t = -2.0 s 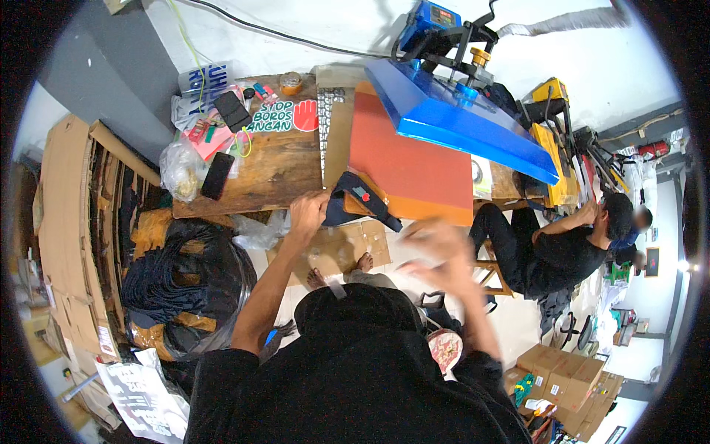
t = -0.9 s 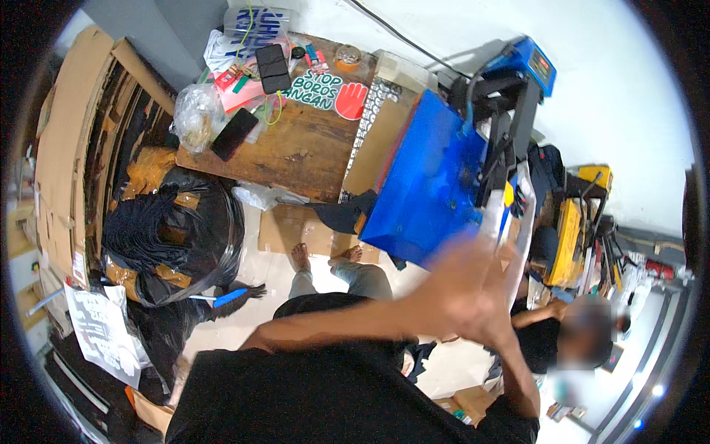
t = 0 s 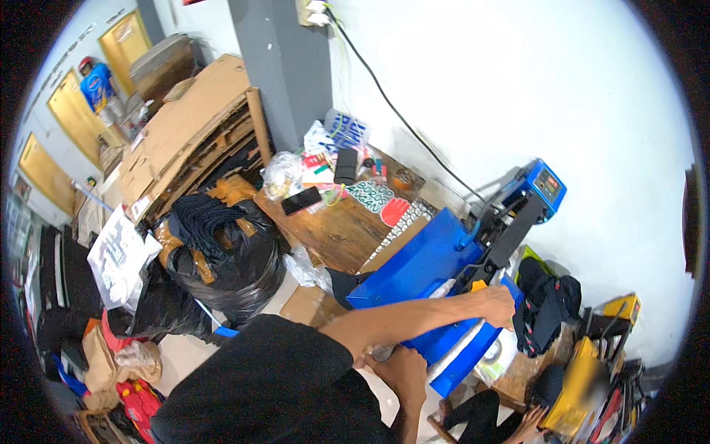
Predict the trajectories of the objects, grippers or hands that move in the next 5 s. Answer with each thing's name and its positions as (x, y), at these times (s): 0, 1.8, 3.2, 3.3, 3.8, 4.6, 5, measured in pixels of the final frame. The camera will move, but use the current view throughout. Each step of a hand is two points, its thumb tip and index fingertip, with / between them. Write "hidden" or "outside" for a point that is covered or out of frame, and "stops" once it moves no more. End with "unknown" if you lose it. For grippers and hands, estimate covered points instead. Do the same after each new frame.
navy visor cap: (342, 286) (293, 317) outside outside outside outside (383, 443)
blue heat press lid with handle: (433, 291) hidden (492, 293) stops
left hand: (509, 333)/(496, 317) (273, 293)/(296, 299) outside outside outside outside outside

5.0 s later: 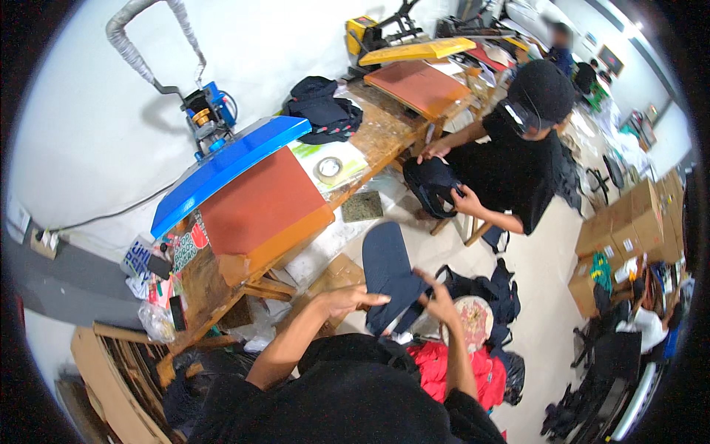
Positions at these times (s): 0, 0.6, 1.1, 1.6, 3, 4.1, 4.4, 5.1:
navy visor cap: (392, 280) (416, 271) (350, 78) (328, 103) hidden hidden hidden hidden
navy visor cap: hidden hidden hidden hidden (196, 428) (242, 359) (254, 360) (242, 330)
left hand: (388, 299)/(396, 299) (327, 282)/(323, 277) (297, 351)/(298, 354) (277, 338)/(280, 338) (178, 424)/(182, 425) (237, 366)/(247, 369) (234, 365)/(237, 368) (255, 326)/(254, 319)
right hand: (421, 293)/(421, 264) (437, 241)/(435, 247) (376, 93)/(368, 94) (392, 212)/(390, 216) (297, 349)/(299, 349) (247, 411)/(234, 398) (266, 377)/(264, 369) (271, 323)/(280, 327)

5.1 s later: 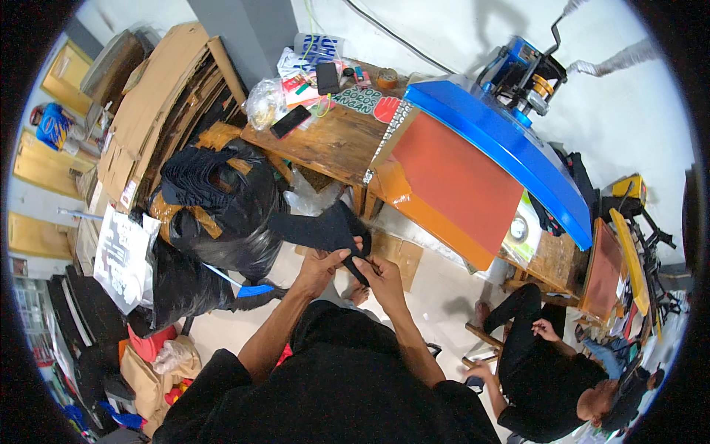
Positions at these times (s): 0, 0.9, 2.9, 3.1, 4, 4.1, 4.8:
navy visor cap: (330, 230) (384, 164) (378, 158) (383, 159) (374, 170) stops
left hand: (344, 247)/(349, 237) (396, 177)/(366, 167) unknown
right hand: (356, 262)/(354, 268) (403, 223)/(415, 218) (391, 210)/(386, 176) (399, 213)/(407, 177) (533, 233)/(535, 236) stops

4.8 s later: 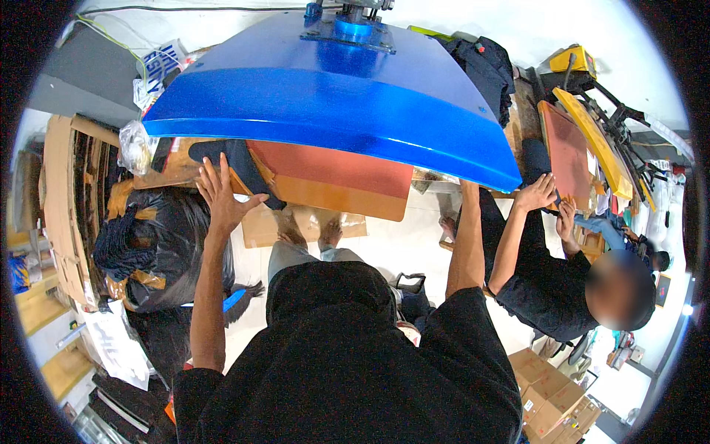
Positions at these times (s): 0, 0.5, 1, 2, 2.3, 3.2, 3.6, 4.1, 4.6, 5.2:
small logo transfer sticker: hidden (289, 178) (274, 177) (270, 174) stops
left hand: (266, 197)/(221, 156) (279, 197)/(228, 154) (283, 196)/(232, 153) (281, 194)/(231, 152) (281, 195)/(230, 153) (279, 198)/(227, 153) stops
right hand: (461, 140)/(462, 142) (294, 181)/(297, 175) (266, 175)/(265, 166) (280, 192)/(265, 176) stops

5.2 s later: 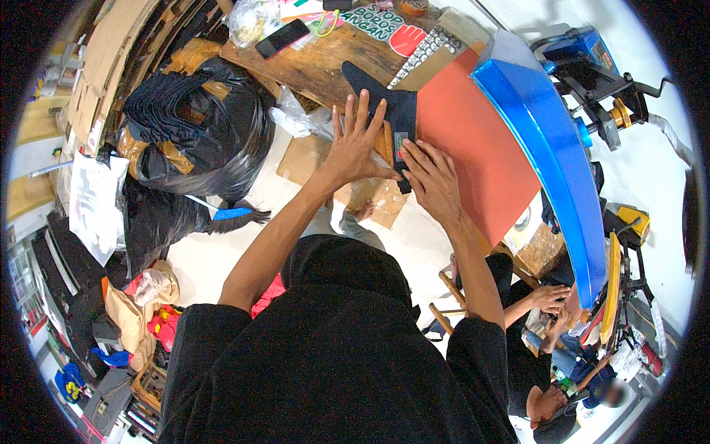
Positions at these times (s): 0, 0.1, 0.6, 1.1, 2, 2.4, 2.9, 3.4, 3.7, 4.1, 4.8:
blue heat press lid with handle: (548, 159) (548, 159) (548, 159) (548, 159) (548, 159) (548, 159) (548, 159) (548, 159) (548, 159) (548, 159) (497, 150)

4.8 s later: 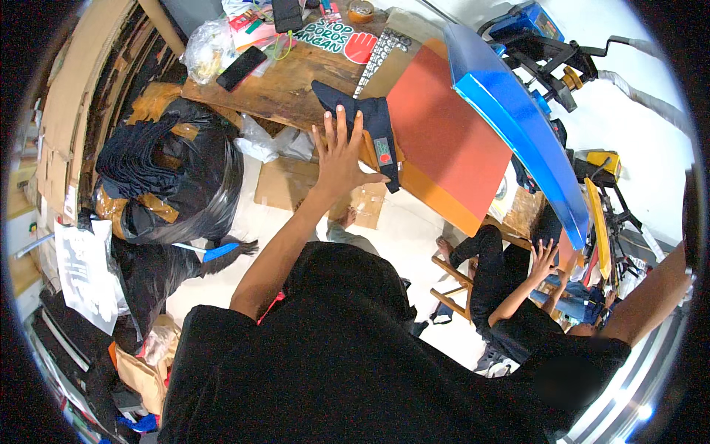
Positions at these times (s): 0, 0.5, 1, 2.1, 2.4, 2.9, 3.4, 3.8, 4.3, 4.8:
navy visor cap: (369, 117) (355, 110) (354, 105) (354, 105) (354, 105) (354, 105) (354, 105) (354, 105) (362, 112) (357, 111)
blue heat press lid with handle: (476, 138) (451, 141) (442, 138) (441, 134) (439, 137) (461, 140) (449, 129) (448, 128) (471, 136) (509, 112)
left hand: (386, 179)/(359, 114) (390, 181)/(360, 114) (387, 185)/(352, 120) (523, 155)/(501, 135) (529, 157)/(499, 137) (557, 136)/(547, 130) (348, 186)/(318, 132) (385, 184)/(342, 124) (389, 181)/(347, 124) (385, 179)/(341, 124)

